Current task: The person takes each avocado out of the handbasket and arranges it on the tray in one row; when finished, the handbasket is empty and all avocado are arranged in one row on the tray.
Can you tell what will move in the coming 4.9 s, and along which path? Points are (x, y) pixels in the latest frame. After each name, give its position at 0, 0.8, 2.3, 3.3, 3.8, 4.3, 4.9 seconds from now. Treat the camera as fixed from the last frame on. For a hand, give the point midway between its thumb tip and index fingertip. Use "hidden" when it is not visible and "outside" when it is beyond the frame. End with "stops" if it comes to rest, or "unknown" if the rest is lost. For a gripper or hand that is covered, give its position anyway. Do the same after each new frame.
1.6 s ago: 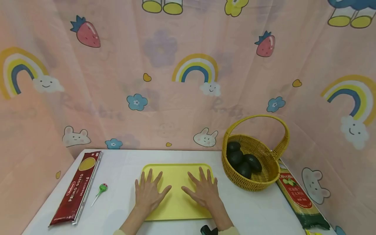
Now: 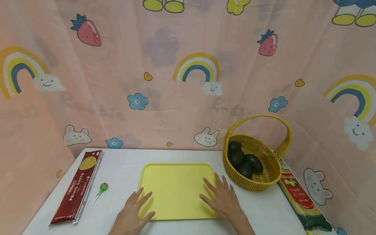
left hand: (160, 201) (149, 213) stops
right hand: (207, 186) (215, 181) (251, 164) (251, 167) (249, 168) (249, 168) (251, 165)

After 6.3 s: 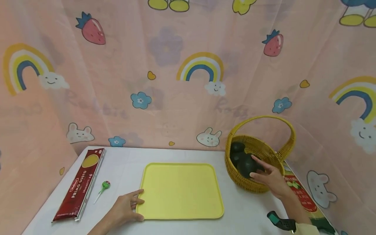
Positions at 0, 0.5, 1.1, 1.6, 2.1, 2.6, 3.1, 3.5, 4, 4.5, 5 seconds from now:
dark green avocado: (247, 166) (236, 168) (218, 169) (199, 170) (181, 169) (164, 167) (155, 168) (152, 166) stops
right hand: (255, 164) (244, 166) (226, 168) (207, 167) (190, 165) (172, 164) (163, 163) (160, 162) (159, 162) (161, 162) (165, 162)

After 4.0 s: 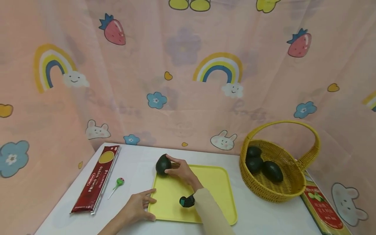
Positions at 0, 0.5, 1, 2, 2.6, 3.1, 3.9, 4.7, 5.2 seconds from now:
right hand: (171, 162) (174, 162) (178, 163) (199, 170) (221, 173) (245, 171) (277, 165) unknown

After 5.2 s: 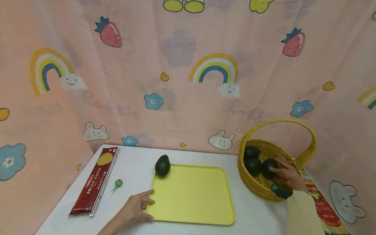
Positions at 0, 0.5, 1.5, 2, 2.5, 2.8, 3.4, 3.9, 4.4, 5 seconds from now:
dark green avocado: (270, 168) (270, 168) (273, 166) (274, 166) (273, 166) (272, 167) (265, 173) (249, 176) (228, 178) (207, 178)
right hand: (277, 163) (277, 163) (279, 161) (280, 161) (281, 161) (281, 163) (275, 170) (259, 174) (238, 177) (215, 175)

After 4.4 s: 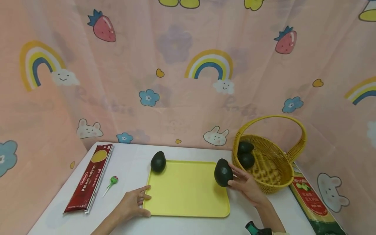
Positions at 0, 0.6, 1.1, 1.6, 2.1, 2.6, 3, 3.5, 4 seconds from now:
dark green avocado: (223, 172) (203, 173) (190, 168) (180, 164) (172, 162) stops
right hand: (233, 171) (211, 170) (199, 165) (187, 161) (181, 159) (181, 160) (182, 160) (185, 160) (190, 162)

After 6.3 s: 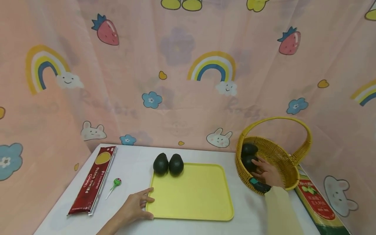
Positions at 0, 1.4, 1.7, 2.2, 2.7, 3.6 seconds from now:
right hand: (260, 166) (258, 159) (258, 159) (262, 161) (259, 160) (262, 157)

